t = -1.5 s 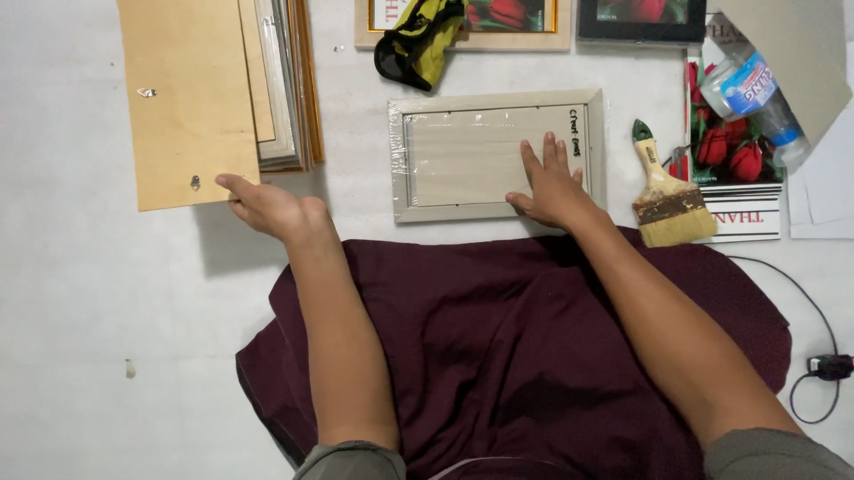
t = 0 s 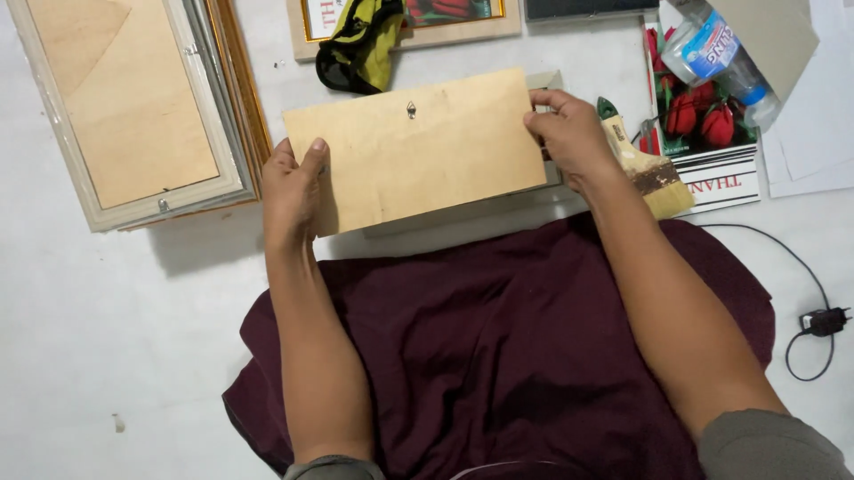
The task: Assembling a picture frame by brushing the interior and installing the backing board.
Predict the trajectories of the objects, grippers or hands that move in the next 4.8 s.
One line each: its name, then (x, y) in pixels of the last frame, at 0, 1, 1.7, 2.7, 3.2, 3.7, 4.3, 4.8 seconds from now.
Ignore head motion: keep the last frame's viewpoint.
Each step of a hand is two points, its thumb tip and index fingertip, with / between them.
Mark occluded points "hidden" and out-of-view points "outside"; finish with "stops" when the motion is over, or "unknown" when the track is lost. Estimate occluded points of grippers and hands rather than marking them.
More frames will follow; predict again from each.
plywood backing board with metal hangers: (416, 152) (396, 155) (424, 159) (444, 156) (455, 155) stops
left hand: (319, 144)/(318, 140) (301, 142)/(302, 142) (336, 146)/(333, 141) (369, 167)/(343, 158) (372, 169)/(357, 163) (358, 167)/(358, 158) (359, 180)/(360, 171) (356, 173)/(347, 169)
right hand: (530, 121)/(522, 102) (527, 167)/(554, 133) (534, 168)/(550, 138) (529, 168)/(551, 138) (527, 169)/(550, 150) (528, 171)/(548, 145) stops

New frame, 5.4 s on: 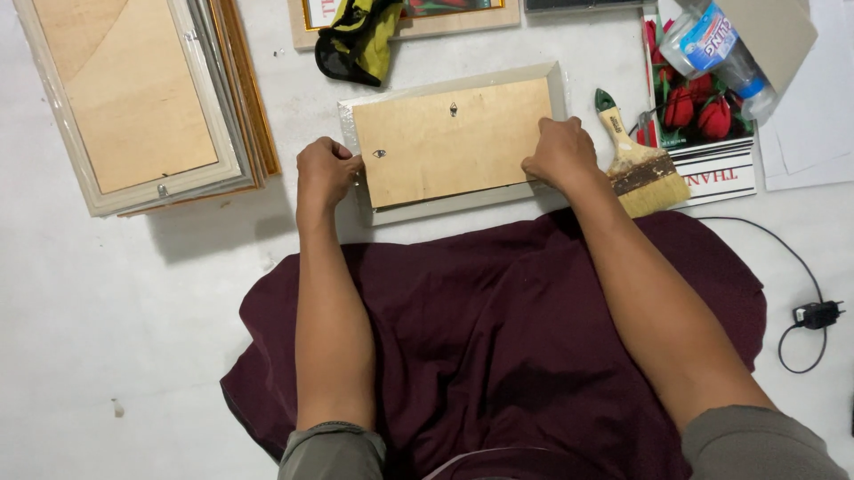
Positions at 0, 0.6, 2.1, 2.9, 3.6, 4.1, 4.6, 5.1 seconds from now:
left hand: (361, 166)/(349, 166) (358, 159)/(356, 153) (378, 160)/(352, 132) (403, 163)/(360, 104) (407, 174)/(365, 113) (407, 178)/(369, 117) (397, 182)/(371, 120) (396, 182)/(370, 120)
right hand: (522, 164)/(545, 131) (527, 165)/(544, 133) (533, 156)/(551, 138) (519, 157)/(532, 105) (471, 148)/(467, 100) (449, 92)/(452, 87) (417, 115)/(421, 99) (413, 112)/(415, 100)

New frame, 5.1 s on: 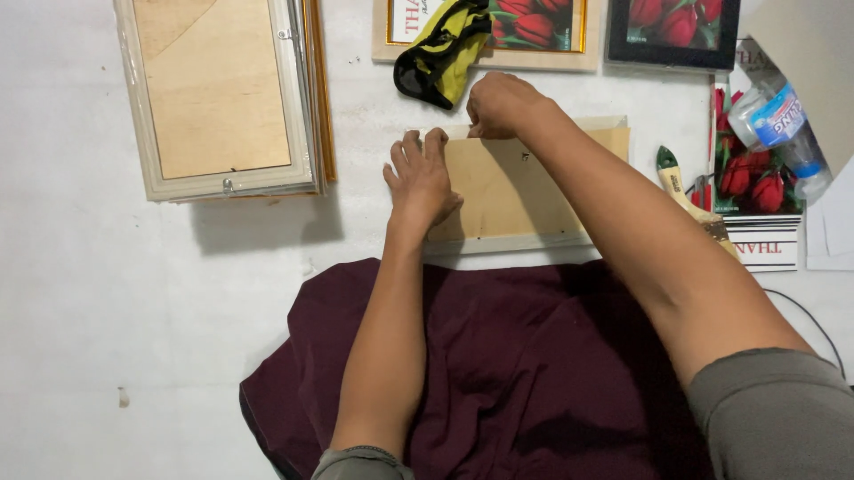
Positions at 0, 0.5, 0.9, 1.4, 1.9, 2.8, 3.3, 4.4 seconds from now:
right hand: (479, 136)/(481, 126) (492, 139)/(493, 122) (580, 128)/(582, 119) (575, 129)/(579, 120) (576, 127)/(582, 122) (573, 187)/(595, 155) (587, 173)/(604, 137) (600, 186)/(611, 186)

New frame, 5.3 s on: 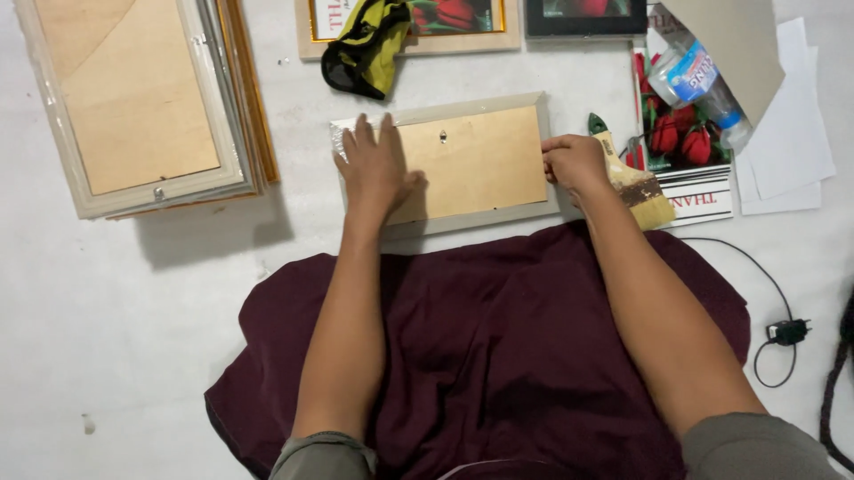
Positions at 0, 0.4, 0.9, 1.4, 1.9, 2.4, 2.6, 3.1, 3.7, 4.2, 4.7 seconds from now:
plywood backing board with metal hangers: (448, 165) (453, 159) (442, 119) (430, 99) (458, 129) (494, 101) (588, 48) (552, 57) (479, 102) (448, 145) (452, 156)
left hand: (418, 178)/(385, 116) (428, 174)/(389, 122) (366, 106)/(339, 131) (331, 93)/(336, 131) (380, 110)/(353, 132) (382, 97)/(316, 74) (466, 167)/(426, 134) (504, 220)/(464, 171) (369, 122)/(369, 114) (357, 164)/(349, 158) (361, 180)/(348, 179)
right hand: (550, 161)/(541, 149) (548, 153)/(543, 142) (538, 165)/(555, 153) (547, 154)/(554, 151) (560, 95)/(544, 102) (594, 93)/(594, 86) (684, 65)/(683, 53) (665, 71)/(663, 56) (580, 108)/(586, 91) (540, 167)/(541, 145) (543, 167)/(549, 152)

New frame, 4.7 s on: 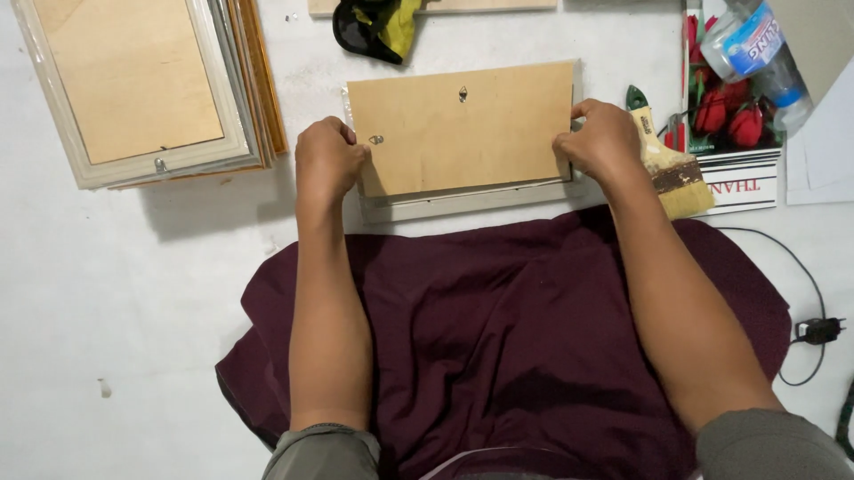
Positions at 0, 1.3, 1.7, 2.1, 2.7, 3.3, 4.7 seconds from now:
plywood backing board with metal hangers: (463, 129) (466, 141) (465, 143) (464, 144) (462, 145) (462, 150) (466, 155)
left hand: (365, 153)/(352, 151) (372, 166)/(357, 157) (382, 173)/(357, 159) (382, 171)/(352, 143) (401, 176)/(393, 100) (396, 180)/(404, 115) (417, 166)/(421, 94)
right hand: (562, 145)/(570, 128) (569, 157)/(571, 158) (565, 160)/(570, 159) (542, 162)/(554, 136) (525, 177)/(550, 132) (479, 164)/(485, 104) (505, 83)/(528, 96)

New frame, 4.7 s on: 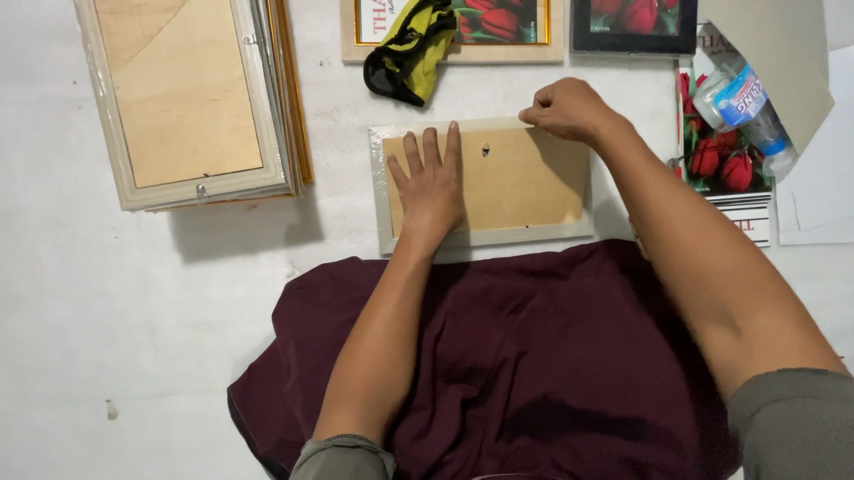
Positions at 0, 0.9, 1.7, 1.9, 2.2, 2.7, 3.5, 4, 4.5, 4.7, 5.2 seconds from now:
plywood backing board with metal hangers: (487, 181) (486, 182) (486, 180) (484, 180) (485, 180) (486, 181) (505, 169) stops
left hand: (442, 190)/(449, 125) (451, 181)/(451, 133) (447, 182)/(452, 131) (444, 185)/(450, 133) (446, 184)/(450, 132) (442, 206)/(448, 131) (431, 192)/(419, 135) (406, 203)/(373, 170) (466, 197)/(452, 136) (496, 200)/(471, 142) (491, 173)/(464, 138)
right hand: (525, 117)/(546, 129) (502, 133)/(513, 121) (535, 127)/(534, 118) (533, 126)/(532, 119) (536, 125)/(532, 120) (540, 120)/(545, 105) (529, 220)/(540, 170) (534, 233)/(545, 176) (533, 220)/(546, 162) (548, 205)/(548, 164) (643, 178)/(659, 166)

